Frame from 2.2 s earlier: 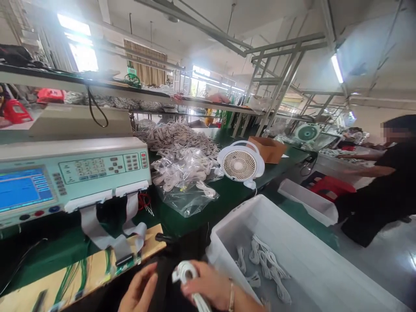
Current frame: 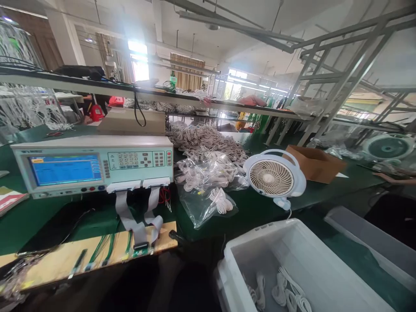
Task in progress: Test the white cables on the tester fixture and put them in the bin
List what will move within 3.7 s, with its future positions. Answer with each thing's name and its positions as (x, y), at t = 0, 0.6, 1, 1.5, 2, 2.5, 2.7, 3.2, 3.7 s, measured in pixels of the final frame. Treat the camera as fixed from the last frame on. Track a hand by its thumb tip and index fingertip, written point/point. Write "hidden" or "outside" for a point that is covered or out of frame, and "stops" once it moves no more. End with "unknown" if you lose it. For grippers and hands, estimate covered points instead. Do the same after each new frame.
coiled white cable: hidden hidden (133, 291) (142, 279) (147, 277) (145, 275) (142, 277) (140, 276) (142, 273)

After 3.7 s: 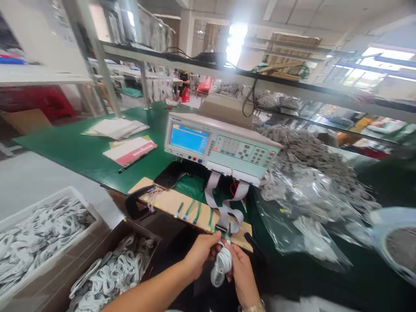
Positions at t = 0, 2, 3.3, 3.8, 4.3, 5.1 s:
coiled white cable: hidden outside (218, 286) (221, 287) (223, 285) (229, 284)
coiled white cable: hidden outside (240, 290) (237, 299) (239, 305) outside
left hand: (219, 231)/(224, 243) outside (225, 260)/(225, 263) (214, 252)/(212, 245) (212, 260)/(210, 255) (219, 258)/(213, 261)
right hand: (225, 242)/(219, 245) outside (229, 274)/(227, 270) (227, 254)/(227, 255) (229, 255)/(228, 258) (233, 276)/(228, 268)

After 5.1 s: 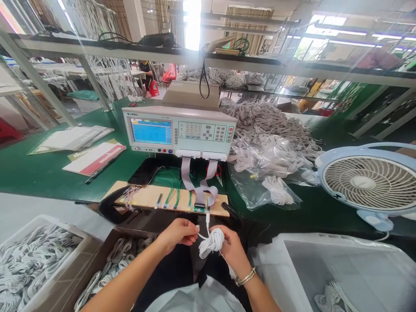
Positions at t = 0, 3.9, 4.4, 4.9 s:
coiled white cable: (211, 243) (203, 226) (198, 237) hidden
coiled white cable: (231, 269) hidden hidden (186, 257)
left hand: (200, 227)/(197, 231) (200, 206)/(205, 219) (195, 215)/(206, 219) (170, 261)/(171, 241)

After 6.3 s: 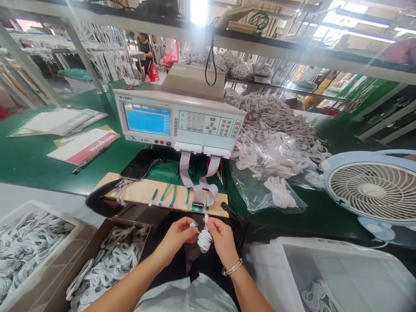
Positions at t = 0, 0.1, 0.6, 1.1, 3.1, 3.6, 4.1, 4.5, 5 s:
coiled white cable: (204, 239) (203, 239) (202, 237) (201, 235) outside hidden hidden hidden hidden
coiled white cable: hidden hidden hidden hidden hidden (286, 279) (191, 251) (202, 242) (205, 242)
coiled white cable: hidden hidden hidden hidden hidden outside (215, 276) (215, 262) (222, 253)
left hand: (198, 229)/(197, 227) (195, 227)/(195, 227) (198, 217)/(196, 222) (196, 212)/(201, 217) unknown
right hand: (208, 221)/(204, 228) (207, 221)/(203, 227) (208, 224)/(204, 222) (207, 220)/(202, 222) outside outside (209, 244)/(206, 243) (206, 228)/(204, 229) (206, 223)/(202, 223)

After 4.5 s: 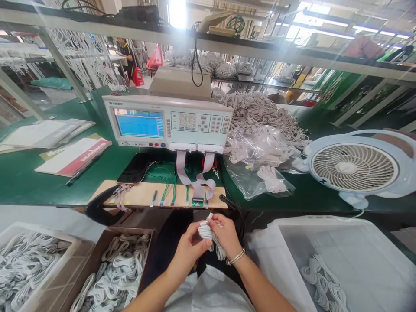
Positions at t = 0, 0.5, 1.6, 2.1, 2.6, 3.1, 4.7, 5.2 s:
coiled white cable: (206, 232) (208, 232) (205, 228) (205, 225) (201, 222) (202, 225) (211, 221) (209, 219)
coiled white cable: (220, 249) (226, 239) (226, 245) (221, 243) (214, 228) (215, 233) hidden hidden
left hand: (208, 237)/(207, 222) (202, 215)/(206, 218) (200, 211)/(198, 217) (199, 210)/(200, 214) (196, 200)/(205, 207) (197, 205)/(204, 210) (199, 202)/(205, 211) (199, 200)/(207, 209)
right hand: (208, 220)/(207, 221) (208, 214)/(204, 215) (216, 220)/(212, 223) (213, 216)/(209, 220) (206, 206)/(200, 208) (205, 212)/(204, 210) unknown

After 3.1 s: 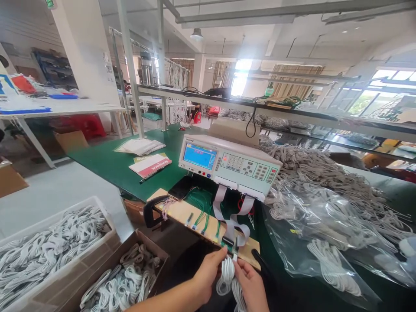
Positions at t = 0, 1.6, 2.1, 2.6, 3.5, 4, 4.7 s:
coiled white cable: (226, 276) (236, 276) (235, 273) (237, 300) (324, 305) (292, 236) hidden
clear plastic bag: (318, 258) (318, 258) (318, 258) (318, 258) (312, 256) (298, 227) (313, 261)
left hand: (225, 248)/(231, 259) (227, 245)/(231, 260) (228, 243)/(233, 259) outside/(242, 273) (315, 268)/(314, 272) (314, 264)/(324, 265) (311, 297)/(316, 307)

